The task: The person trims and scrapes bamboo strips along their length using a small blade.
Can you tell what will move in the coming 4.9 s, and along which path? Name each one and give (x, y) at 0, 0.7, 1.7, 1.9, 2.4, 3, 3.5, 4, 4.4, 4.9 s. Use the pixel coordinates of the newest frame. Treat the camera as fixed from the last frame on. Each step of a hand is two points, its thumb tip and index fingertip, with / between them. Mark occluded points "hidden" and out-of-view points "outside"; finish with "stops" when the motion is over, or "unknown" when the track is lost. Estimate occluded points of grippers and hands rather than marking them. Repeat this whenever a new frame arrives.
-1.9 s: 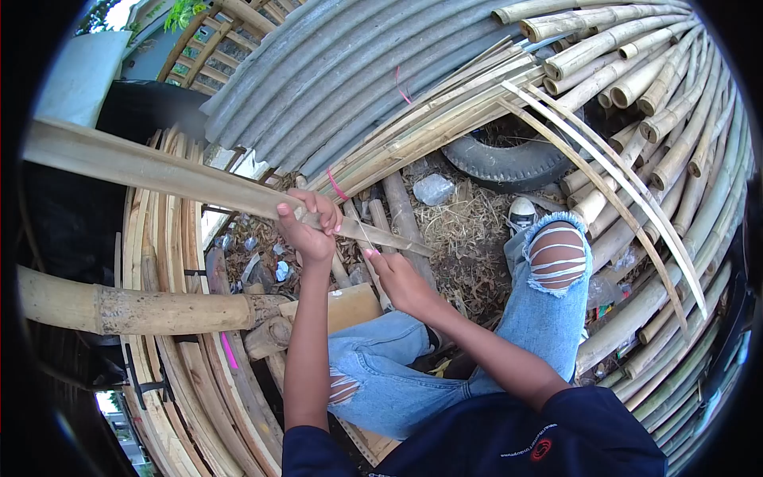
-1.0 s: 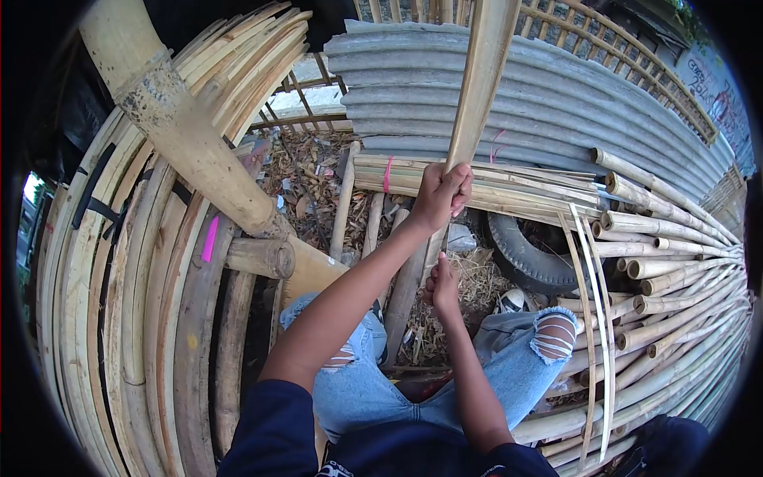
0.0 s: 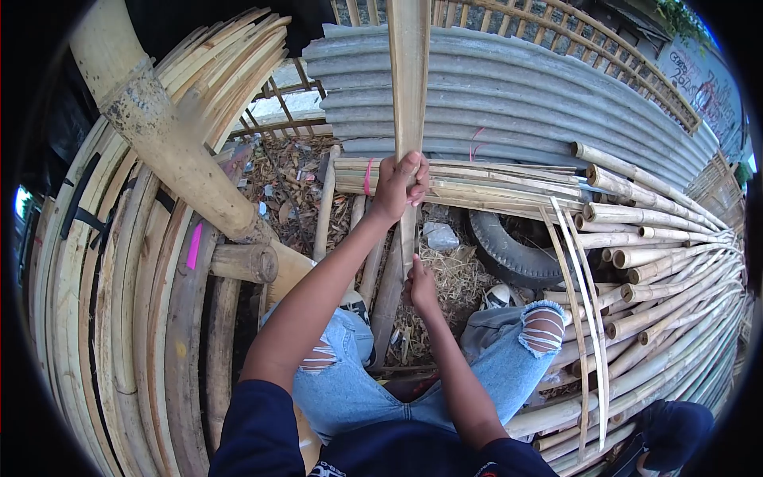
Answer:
long split bamboo strip: (409, 123) (424, 124) (426, 131) (420, 125) (419, 129) (453, 135) (469, 136) (429, 125) (427, 126) (422, 130)
small knife with pink handle: (416, 247) (416, 251) (423, 243) (414, 255) (421, 244) (425, 254) (428, 258) (421, 257) (420, 256) (426, 248)
left hand: (415, 150)/(420, 177) (429, 152)/(432, 180) (431, 159)/(433, 186) (429, 149)/(431, 176) (428, 155)/(430, 181) (455, 163)/(451, 189) (465, 165)/(460, 189) (442, 152)/(443, 178) (439, 150)/(441, 176) (434, 151)/(440, 179)
right hand: (416, 250)/(415, 273) (416, 252)/(416, 274) (421, 252)/(418, 277) (419, 256)/(418, 278) (423, 255)/(417, 280) (424, 256)/(423, 275) (427, 264)/(422, 284) (424, 263)/(416, 282) (426, 259)/(414, 274) (431, 257)/(418, 269)

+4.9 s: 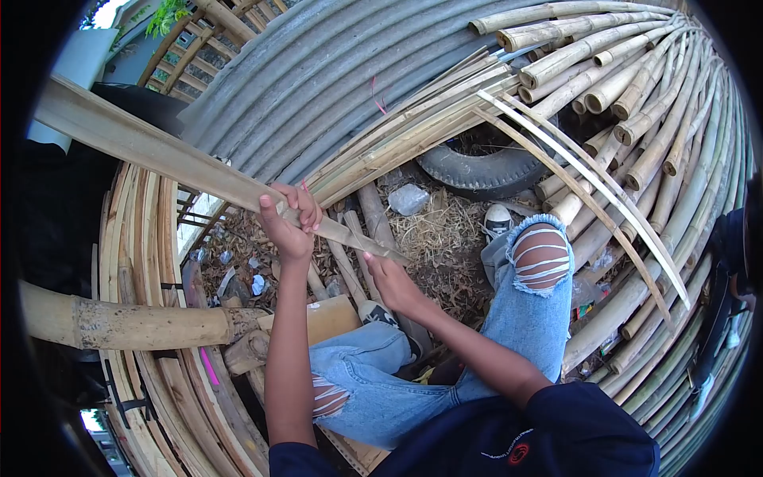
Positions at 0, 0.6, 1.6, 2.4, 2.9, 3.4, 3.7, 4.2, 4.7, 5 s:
long split bamboo strip: (234, 187) (238, 184) (247, 183) (247, 175) (240, 182) (252, 177) (252, 182) (254, 178) (271, 176) (248, 184)
small knife with pink handle: (364, 248) (382, 252) (368, 245) (362, 244) (389, 254) (387, 249) (398, 256) (394, 256) (401, 261) (381, 251)
left hand: (255, 196)/(293, 204) (263, 195)/(298, 203) (270, 195)/(308, 204) (271, 187)/(305, 198) (263, 196)/(300, 202) (281, 191)/(314, 202) (280, 195)/(314, 205) (278, 192)/(310, 198) (300, 193)/(331, 206) (272, 197)/(308, 205)
right hand: (371, 256)/(374, 269) (385, 258)/(388, 273) (377, 252)/(384, 280) (372, 253)/(376, 268) (390, 261)/(394, 275) (392, 251)/(399, 268) (399, 260)/(404, 279) (397, 257)/(403, 273) (404, 266)/(411, 281) (389, 256)/(389, 273)

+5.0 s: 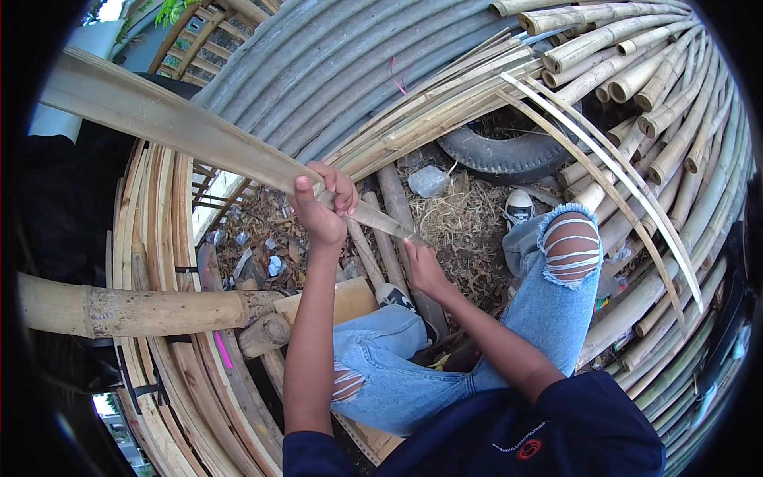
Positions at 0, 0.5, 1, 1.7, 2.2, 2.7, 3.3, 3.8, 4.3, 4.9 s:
long split bamboo strip: (265, 165) (260, 167) (254, 172) (243, 169) (238, 172) (238, 171) (243, 166) (241, 163) (233, 172) (236, 190)
small knife with pink handle: (402, 234) (386, 229) (400, 235) (421, 246) (426, 248) (426, 246) (425, 248) (424, 246) (376, 230) (396, 235)
left hand: (290, 178)/(328, 187) (287, 182)/(326, 188) (277, 181)/(316, 189) (261, 176)/(302, 183) (256, 182)/(297, 186) (250, 174)/(289, 180) (254, 168)/(294, 176) (252, 167)/(291, 176) (252, 184)/(291, 188) (256, 203)/(297, 205)
right hand: (410, 240)/(410, 257) (394, 236)/(394, 251) (406, 241)/(403, 250) (423, 247)/(426, 262) (429, 250)/(436, 263) (430, 249)/(434, 262) (426, 251)/(428, 260) (425, 250)/(427, 264) (381, 237)/(384, 258) (401, 238)/(402, 262)

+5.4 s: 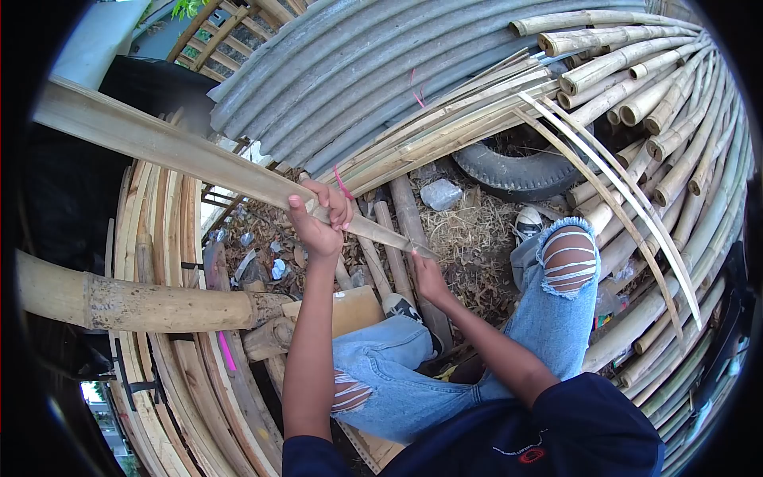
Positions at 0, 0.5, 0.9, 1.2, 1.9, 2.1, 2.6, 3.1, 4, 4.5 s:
long split bamboo strip: (260, 184) (277, 163) (289, 150) (273, 159) (271, 169) (256, 169) (251, 177) (262, 176) (254, 181) (263, 180)
small knife with pink handle: (412, 246) (410, 244) (402, 240) (420, 250) (396, 251) (418, 263) (412, 245) (418, 245) (413, 241) (429, 251)
left hand: (283, 197)/(323, 201) (300, 192)/(333, 202) (305, 193)/(336, 208) (289, 193)/(321, 206) (286, 191)/(320, 203) (279, 186)/(313, 196) (275, 183)/(313, 191) (289, 183)/(324, 193) (277, 186)/(314, 192) (285, 187)/(323, 195)
right hand: (414, 251)/(419, 274) (412, 254)/(416, 271) (408, 246)/(414, 272) (425, 253)/(433, 273) (406, 263)/(407, 287) (424, 273)/(429, 287) (408, 259)/(406, 277) (420, 254)/(419, 273) (420, 248)/(420, 266) (430, 251)/(434, 271)

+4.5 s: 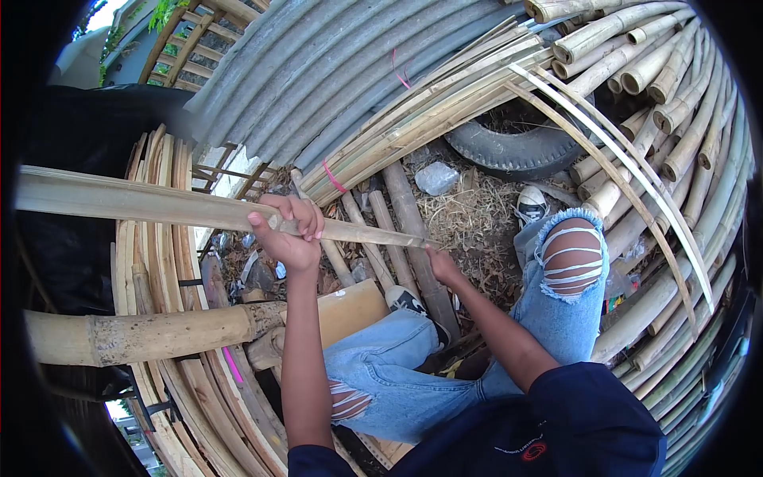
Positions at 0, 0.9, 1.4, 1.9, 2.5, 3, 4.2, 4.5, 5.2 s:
long split bamboo strip: (221, 212) (221, 211) (214, 211) (249, 221) (222, 238) (233, 224) (231, 205) (235, 197) (260, 131)
small knife with pink handle: (426, 243) (413, 232) (408, 237) (426, 257) (402, 241) (427, 239) (426, 234) (453, 260) (429, 219)
left hand: (243, 217)/(287, 216) (239, 217)/(285, 214) (235, 219)/(279, 219) (269, 230)/(320, 225) (238, 247)/(294, 243) (243, 235)/(303, 236) (246, 220)/(304, 222) (254, 210)/(312, 214) (294, 154)/(298, 157)
right hand: (426, 243)/(433, 263) (425, 235)/(428, 260) (416, 243)/(418, 262) (429, 263)/(422, 284) (410, 247)/(415, 272) (430, 246)/(435, 270) (426, 244)/(431, 267) (448, 259)/(450, 278) (438, 226)/(436, 256)

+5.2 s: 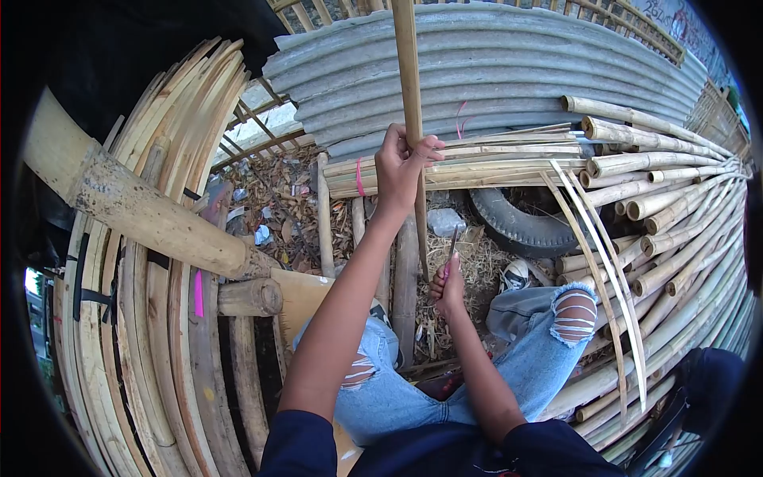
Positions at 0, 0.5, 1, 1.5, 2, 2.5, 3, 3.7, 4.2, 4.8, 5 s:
long split bamboo strip: (411, 101) (382, 131) (405, 138) (374, 139) (382, 144) (349, 141) (345, 139) (345, 148) stops
small knife with pink handle: (453, 244) (424, 268) (431, 282) (426, 271) (429, 276) (430, 279) (426, 270) (411, 238) (405, 240) (413, 258) (423, 267)
left hand: (430, 135)/(422, 139) (420, 162)/(413, 176) (436, 170)/(420, 182) (411, 166)/(399, 180) (426, 177)/(412, 190) (392, 162)/(381, 177) (386, 155)/(373, 172) (379, 156)/(376, 175) (374, 153)/(368, 171) unknown
right hand: (458, 253)/(445, 277) (428, 272)/(422, 295) (432, 280)/(429, 300) (432, 266)/(427, 288) (433, 273)/(429, 293) (430, 278)/(426, 297) (429, 273)/(425, 293) (418, 249)/(412, 275) (409, 249)/(403, 279) (413, 265)/(412, 289) (425, 274)/(421, 295)

